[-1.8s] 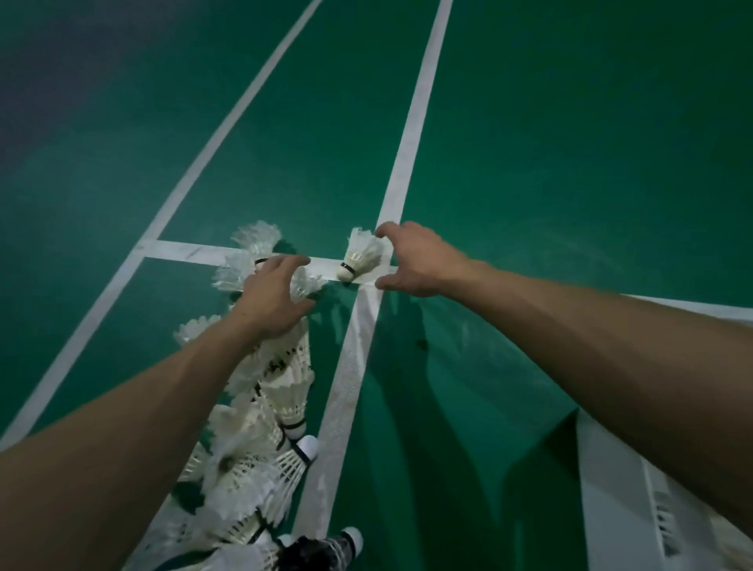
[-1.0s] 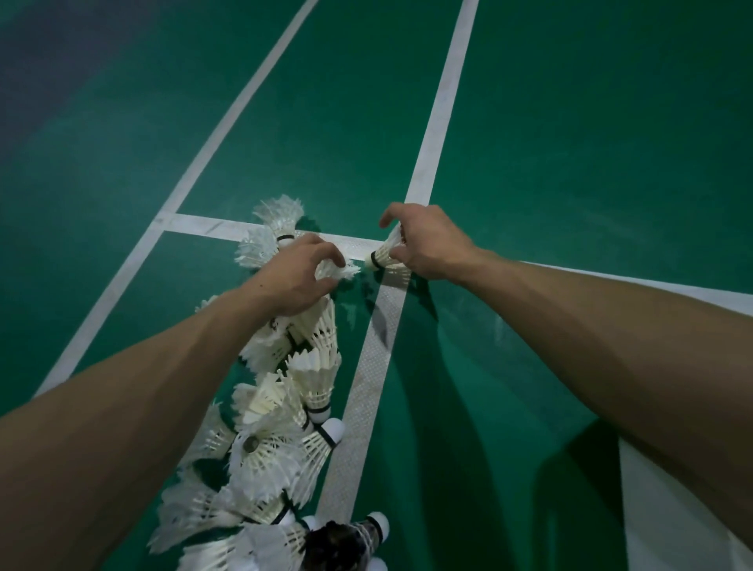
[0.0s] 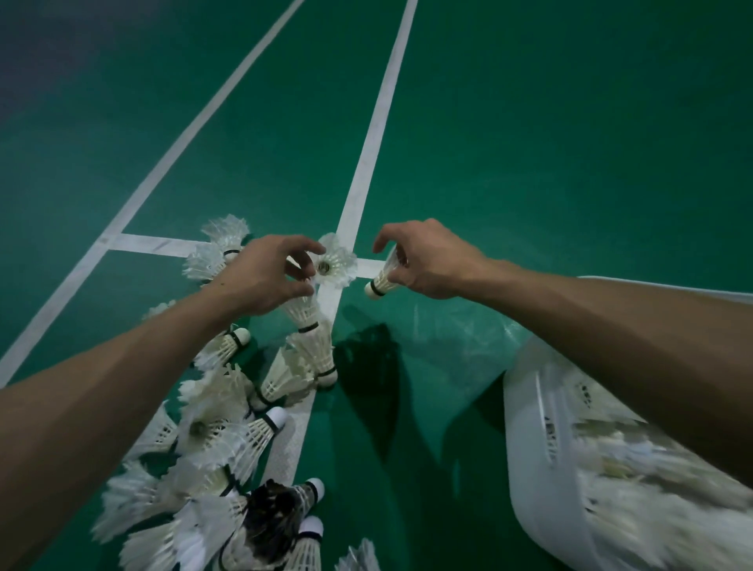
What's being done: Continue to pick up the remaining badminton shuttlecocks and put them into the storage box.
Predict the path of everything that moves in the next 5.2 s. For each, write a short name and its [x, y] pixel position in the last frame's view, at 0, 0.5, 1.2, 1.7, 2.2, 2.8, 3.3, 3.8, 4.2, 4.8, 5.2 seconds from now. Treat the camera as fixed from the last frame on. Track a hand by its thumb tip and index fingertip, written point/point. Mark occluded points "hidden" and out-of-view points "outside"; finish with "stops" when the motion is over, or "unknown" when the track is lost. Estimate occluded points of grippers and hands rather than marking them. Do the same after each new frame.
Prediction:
white shuttlecock: [386, 276] [571, 258] outside outside outside outside outside outside stops
white shuttlecock: [302, 306] [458, 284] [726, 363] outside [715, 437] [668, 412] [670, 420] outside outside outside outside
white shuttlecock: [334, 263] [458, 199] hidden hidden [562, 257] stops
left hand: [315, 292]/[326, 250] [441, 249]/[460, 197] [685, 314]/[705, 288] [737, 370]/outside [720, 409]/outside [678, 390]/outside [670, 400]/outside [740, 393]/outside outside [669, 386]/outside [667, 371]/outside
right hand: [391, 269]/[373, 248] [566, 236]/[546, 187] [751, 318]/[726, 268] outside outside outside outside outside outside outside outside

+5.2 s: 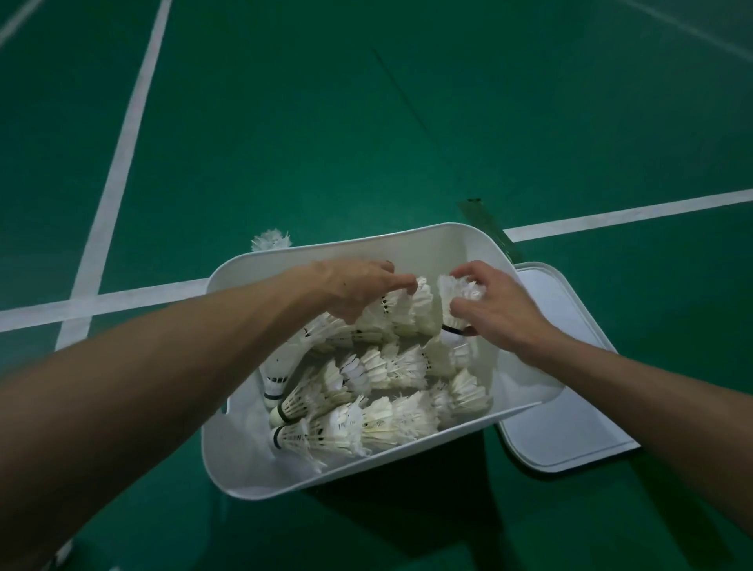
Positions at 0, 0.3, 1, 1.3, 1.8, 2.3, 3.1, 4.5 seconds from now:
white shuttlecock: [456, 304] [451, 300] [459, 273] [442, 272] [429, 292] [426, 300] [425, 310] hidden
left hand: [359, 308]/[413, 286] [358, 307]/[425, 270] [351, 304]/[421, 276] [349, 306]/[418, 268] [365, 308]/[412, 262] [307, 349]/[370, 291] [324, 358]/[395, 298] [158, 315]/[168, 279]
right hand: [445, 301]/[444, 273] [445, 301]/[445, 270] [454, 274]/[466, 248] [437, 273]/[455, 259] [435, 290]/[440, 289] [415, 313]/[429, 272] [414, 325]/[423, 290] [231, 255]/[231, 225]

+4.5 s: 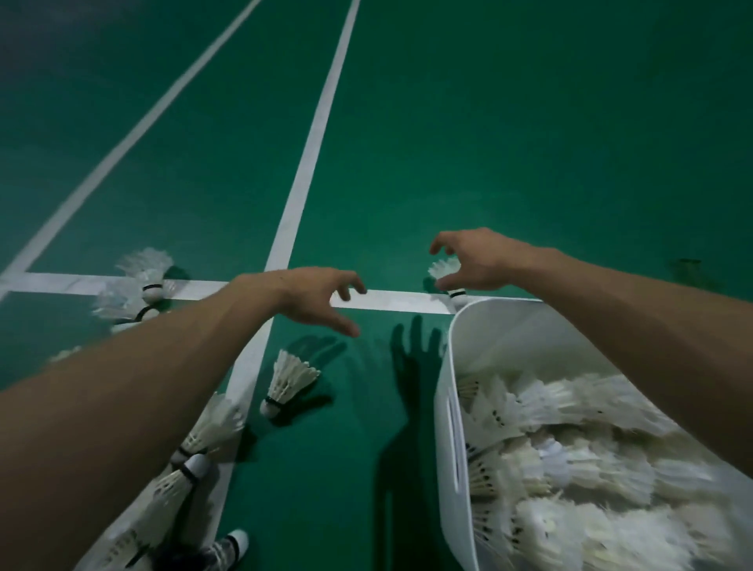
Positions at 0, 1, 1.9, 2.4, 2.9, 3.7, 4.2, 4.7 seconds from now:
white shuttlecock: [448, 277] [433, 282] [305, 384] [349, 343] [557, 283] [504, 462] [483, 473] [499, 494]
white shuttlecock: [286, 383] [285, 349] [227, 379] [275, 332] [466, 240] [607, 300] [607, 315] [622, 350]
white shuttlecock: [214, 426] [214, 426] [225, 422] [287, 367] [472, 299] [580, 354] [580, 370] [585, 402]
left hand: [360, 333]/[364, 292] [289, 325]/[305, 333] [227, 432]/[255, 382] [285, 348]/[280, 335] [467, 269]/[452, 253] [575, 327]/[561, 309] [578, 343]/[566, 329] [589, 375]/[572, 354]
right hand: [434, 284]/[433, 249] [429, 266]/[408, 264] [299, 386]/[284, 354] [349, 350]/[329, 311] [548, 318]/[561, 248] [514, 482]/[498, 439] [487, 486]/[478, 435] [591, 413]/[641, 357]

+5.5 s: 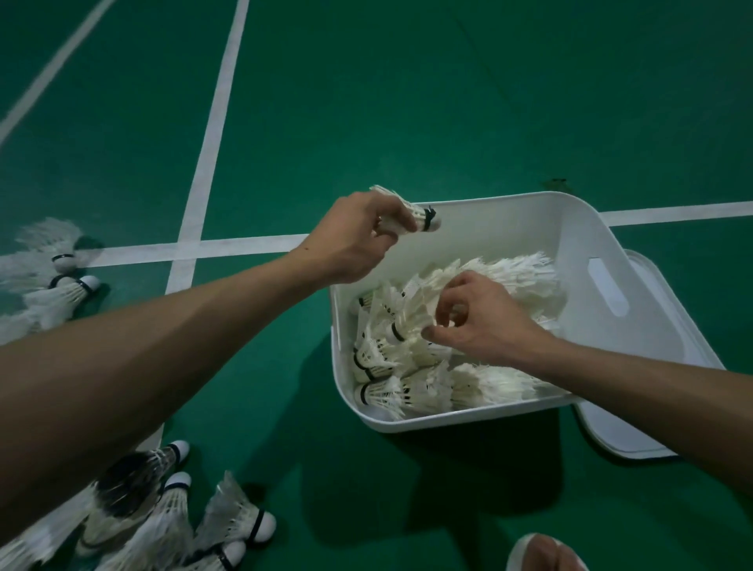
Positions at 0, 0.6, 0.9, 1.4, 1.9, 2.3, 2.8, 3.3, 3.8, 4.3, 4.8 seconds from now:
white shuttlecock: [406, 213] [416, 244] [443, 293] [447, 315] [436, 339] [440, 335] hidden hidden hidden hidden hidden
white shuttlecock: [418, 316] [410, 340] [409, 339] [406, 331] [410, 341] [411, 342] hidden hidden hidden hidden hidden
bunch of white shuttlecocks: hidden hidden hidden hidden hidden hidden hidden [53, 412] [53, 412] [65, 401] [50, 384]
left hand: [394, 231]/[417, 225] [405, 233]/[421, 223] [435, 282]/[455, 278] [387, 347]/[413, 300] [405, 346]/[418, 326] [412, 339]/[419, 319] [347, 237]/[337, 219] [164, 333]/[161, 301] [111, 396]/[122, 343] [78, 383]/[95, 367] [50, 363]/[61, 371]
right hand: [416, 330]/[441, 328] [422, 361]/[426, 341] [454, 307]/[459, 241] [442, 329]/[437, 278] [436, 347]/[438, 313] [436, 339]/[443, 303] [382, 256]/[388, 218] [161, 338]/[176, 298] [116, 371]/[127, 339] [107, 428]/[92, 398] [120, 423]/[59, 438]

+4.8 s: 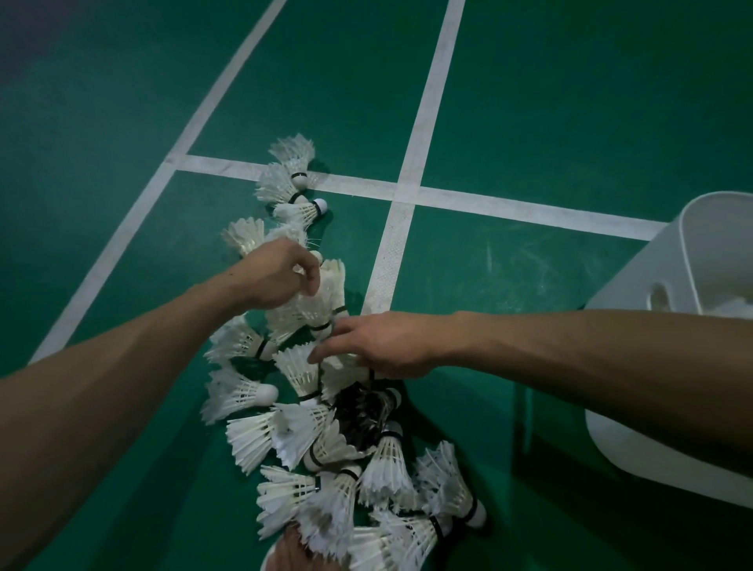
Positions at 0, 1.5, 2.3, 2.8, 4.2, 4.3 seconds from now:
white shuttlecock: [344, 371] outside outside outside outside outside
bunch of white shuttlecocks: [313, 299] outside outside outside outside outside
left hand: [306, 277]/[316, 289] outside/[740, 85] outside outside outside outside
right hand: [358, 355]/[309, 350] outside outside outside outside outside

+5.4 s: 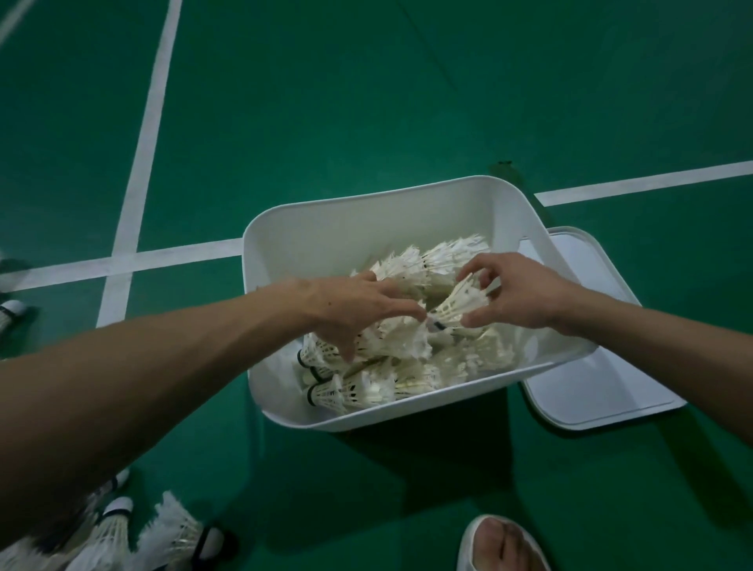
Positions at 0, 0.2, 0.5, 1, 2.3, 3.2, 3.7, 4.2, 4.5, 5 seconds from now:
bunch of white shuttlecocks: [461, 303] [442, 310] [423, 312] [424, 312] hidden hidden hidden hidden hidden hidden
white shuttlecock: outside outside outside outside outside outside outside outside [13, 297] [133, 236]
left hand: [356, 363]/[430, 311] [357, 350]/[420, 288] [354, 347]/[416, 293] [356, 346]/[413, 289] [22, 303]/outside outside outside outside outside [76, 249]/[69, 188]
right hand: [457, 325]/[452, 281] [433, 333]/[433, 287] [432, 339]/[420, 285] [434, 340]/[429, 287] [76, 290]/[93, 260] [53, 295]/[59, 270] [2, 321]/outside outside outside/[11, 292] [107, 221]/[138, 213]

